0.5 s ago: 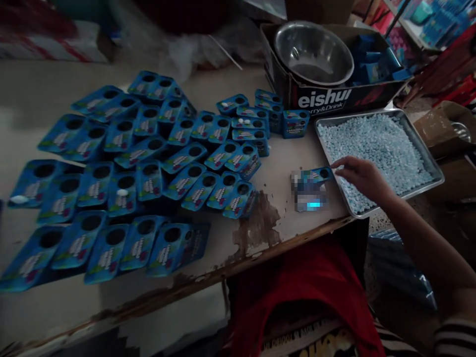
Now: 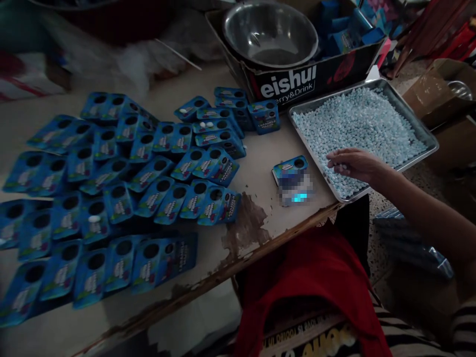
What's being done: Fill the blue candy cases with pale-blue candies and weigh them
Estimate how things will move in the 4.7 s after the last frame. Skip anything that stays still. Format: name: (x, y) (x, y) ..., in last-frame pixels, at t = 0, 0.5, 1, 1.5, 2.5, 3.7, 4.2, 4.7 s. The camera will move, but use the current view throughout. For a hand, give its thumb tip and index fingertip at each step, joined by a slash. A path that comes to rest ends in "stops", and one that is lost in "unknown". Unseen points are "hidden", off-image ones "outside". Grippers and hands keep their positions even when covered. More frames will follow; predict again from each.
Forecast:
blue candy case: (292, 172) (292, 172) (298, 156) (327, 135) (311, 142) (291, 171) (291, 171) (330, 133)
right hand: (327, 161)/(330, 158) (299, 154)/(298, 160) (332, 146)/(326, 145) (349, 119)/(349, 132) (365, 111)/(368, 113) (347, 129)/(356, 134) (341, 141)/(348, 139) (338, 134)/(335, 142)

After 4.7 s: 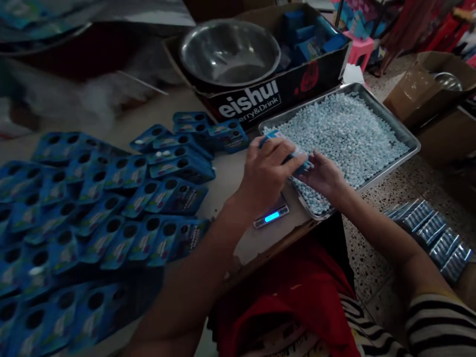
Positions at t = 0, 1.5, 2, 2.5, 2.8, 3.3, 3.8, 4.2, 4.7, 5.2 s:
blue candy case: (289, 151) (251, 196) (251, 196) (268, 190) (281, 177) (257, 192) (248, 199) (247, 200) (247, 200) (266, 179)
left hand: (289, 162)/(304, 159) (223, 212)/(201, 200) (257, 207)/(228, 188) (263, 193)/(265, 184) (270, 178)/(281, 169) (264, 197)/(248, 186) (239, 205)/(227, 198) (214, 207)/(200, 200) (248, 206)/(217, 186) (270, 181)/(284, 174)
right hand: (308, 147)/(305, 156) (315, 165)/(311, 162) (313, 166)/(315, 164) (288, 159)/(283, 170) (295, 157)/(291, 167) (298, 155)/(302, 143) (311, 178)/(308, 175) (319, 169)/(317, 169) (310, 165)/(306, 162) (292, 158)/(288, 170)

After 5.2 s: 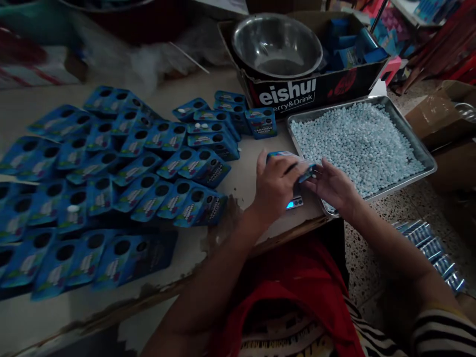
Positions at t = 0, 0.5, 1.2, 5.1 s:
blue candy case: (295, 168) (278, 175) (276, 180) hidden
left hand: (296, 170)/(309, 166) (283, 183)/(269, 170) (276, 188)/(256, 164) (164, 250)/(108, 231)
right hand: (317, 154)/(312, 164) (324, 146)/(319, 149) (321, 179)/(317, 164) (331, 169)/(326, 161)

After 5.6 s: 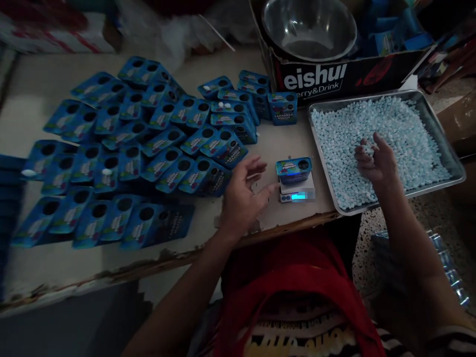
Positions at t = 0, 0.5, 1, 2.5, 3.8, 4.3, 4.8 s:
blue candy case: (294, 170) (321, 159) (335, 151) (292, 175) (293, 173) (314, 167) (310, 165)
left hand: (278, 184)/(260, 159) (325, 166)/(321, 150) (344, 160)/(340, 143) (253, 184)/(243, 171) (294, 183)/(287, 165) (300, 170)/(312, 159) (300, 167)/(308, 156)
right hand: (369, 132)/(364, 147) (377, 102)/(362, 126) (404, 91)/(375, 114) (314, 153)/(321, 146) (330, 162)/(326, 163) (332, 155)/(327, 157) (323, 164)/(324, 160)

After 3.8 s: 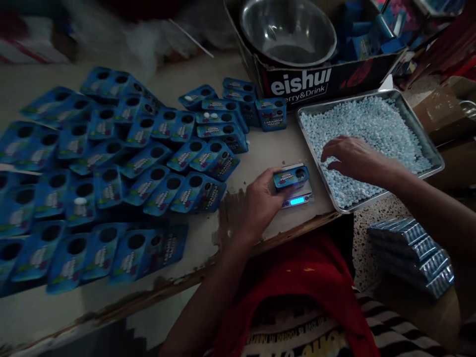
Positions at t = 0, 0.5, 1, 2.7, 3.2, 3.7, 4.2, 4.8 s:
blue candy case: (291, 178) (312, 171) (308, 170) outside outside outside hidden hidden
blue candy case: (193, 193) (193, 193) (193, 193) (196, 193) (284, 170) (297, 174) stops
left hand: (292, 188)/(284, 170) (297, 175)/(308, 163) (296, 172)/(304, 160) outside unknown
right hand: (325, 164)/(321, 166) (327, 157)/(323, 160) (319, 167)/(320, 163) (220, 188)/(209, 187) (294, 173)/(298, 177) (348, 169)/(343, 149) (358, 136)/(357, 141) (362, 133)/(345, 148)

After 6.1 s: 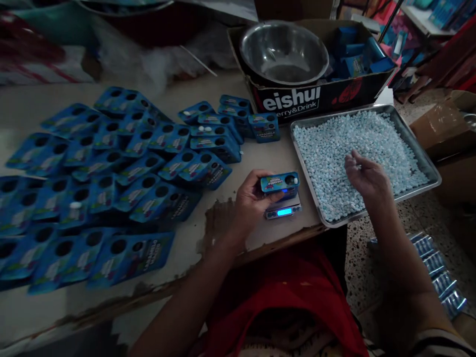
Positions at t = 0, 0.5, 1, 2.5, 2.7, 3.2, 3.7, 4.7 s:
blue candy case: (279, 184) (275, 191) (275, 191) (274, 192) (277, 191) (277, 191) (285, 187) outside
blue candy case: (204, 169) (204, 169) (204, 169) (204, 169) (204, 169) (204, 169) (204, 169) (272, 176)
left hand: (285, 190)/(274, 180) (253, 208)/(240, 187) (226, 217)/(214, 198) (251, 213)/(242, 189) (249, 213)/(238, 188) (267, 198)/(255, 170) (289, 196)/(285, 176) outside
right hand: (351, 155)/(355, 154) (299, 182)/(305, 174) (271, 175)/(289, 176) (282, 195)/(279, 186) (291, 173)/(293, 168) (311, 169)/(318, 170) (274, 173)/(283, 174) (289, 181)/(289, 182)

